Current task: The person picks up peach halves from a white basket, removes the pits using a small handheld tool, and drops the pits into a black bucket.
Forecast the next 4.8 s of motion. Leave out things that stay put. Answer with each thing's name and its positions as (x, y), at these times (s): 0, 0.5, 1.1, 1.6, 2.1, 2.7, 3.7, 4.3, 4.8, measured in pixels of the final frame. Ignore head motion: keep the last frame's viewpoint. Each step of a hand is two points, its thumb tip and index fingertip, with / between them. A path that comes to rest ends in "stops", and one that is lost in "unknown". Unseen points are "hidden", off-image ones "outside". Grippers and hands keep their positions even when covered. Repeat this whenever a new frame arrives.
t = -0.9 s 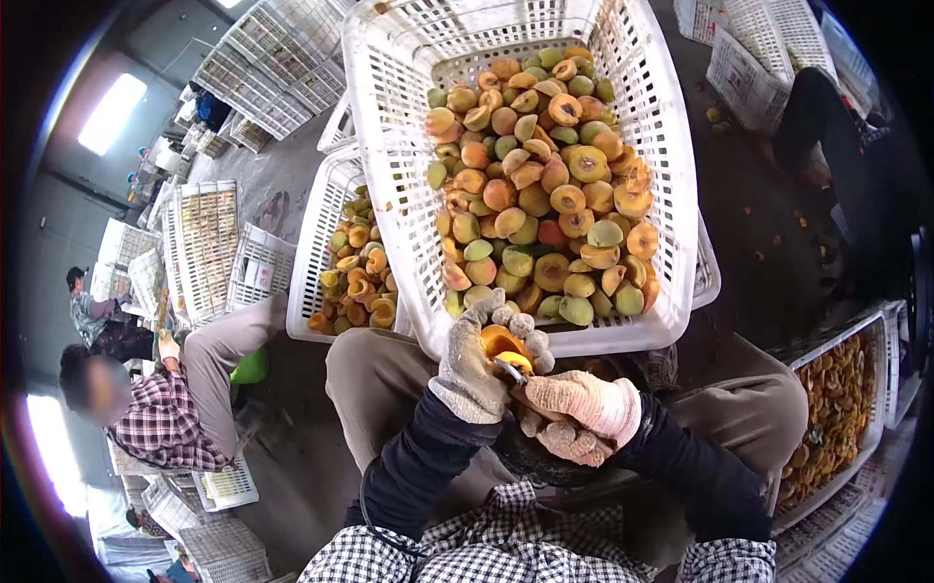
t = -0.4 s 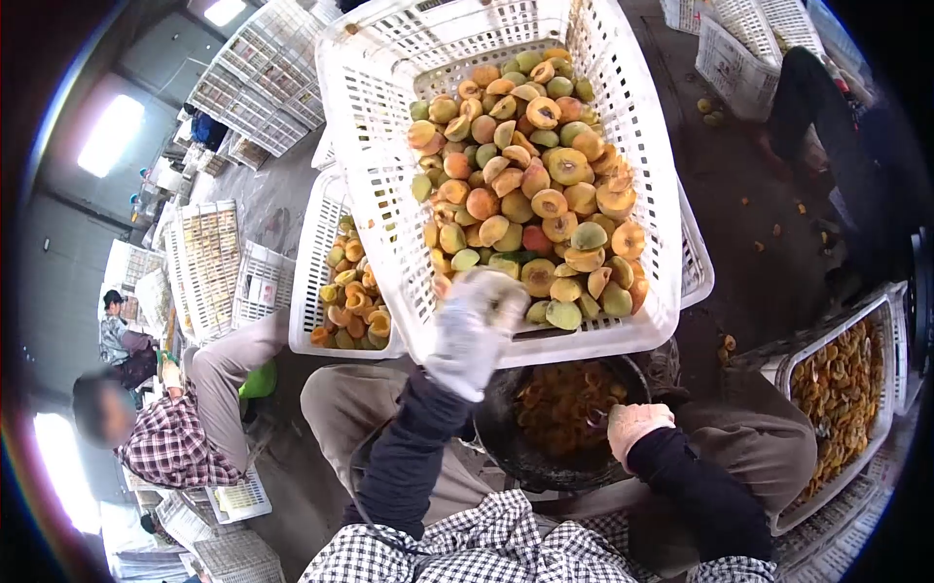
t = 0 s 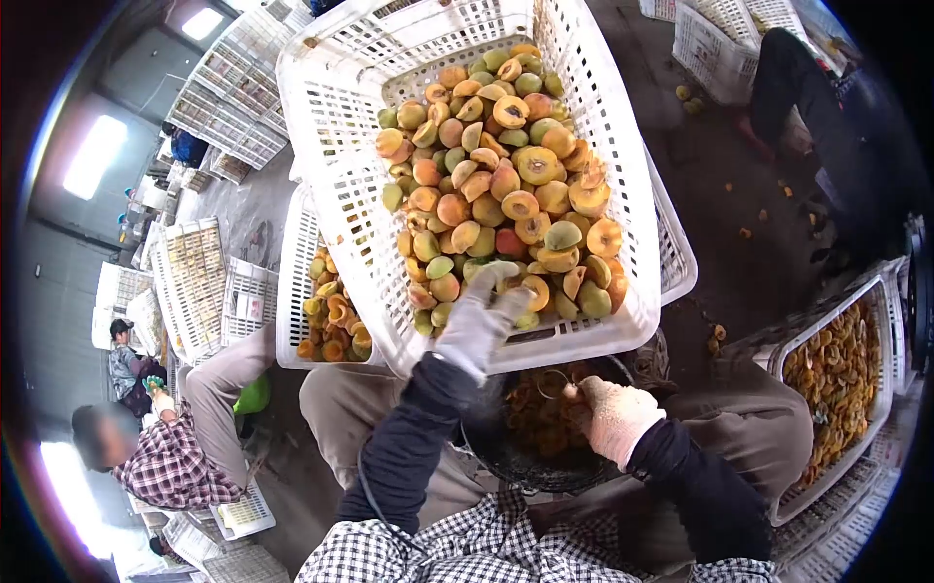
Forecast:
small metal loop pitting tool: (566, 389) (484, 360) (466, 370) (466, 379) (456, 385) (553, 429) (500, 395) (431, 358) (425, 378)
yellow-green peach half: hidden (452, 334) (442, 352) (437, 357) (452, 366) (332, 301) hidden hidden hidden
yellow-orange peach half: hidden hidden hidden hidden hidden hidden (440, 328) (401, 345) (401, 361)
peach pit with yellow flesh: hidden (457, 339) (445, 355) (440, 361) (492, 397) (537, 426) hidden hidden hidden
left hand: (519, 295)/(519, 283) (425, 290)/(457, 300) (421, 310)/(448, 328) (420, 311)/(451, 337) (434, 318)/(460, 349) (366, 291)/(350, 275) (436, 321)/(453, 298) (363, 308)/(416, 317) (380, 318)/(412, 334)
right hand: (573, 408)/(586, 402) (484, 381)/(504, 377) (454, 388)/(473, 389) (458, 395)/(473, 412) (462, 385)/(472, 436) (562, 436)/(579, 432) (507, 418)/(517, 399) (426, 378)/(450, 362) (419, 389)/(448, 386)

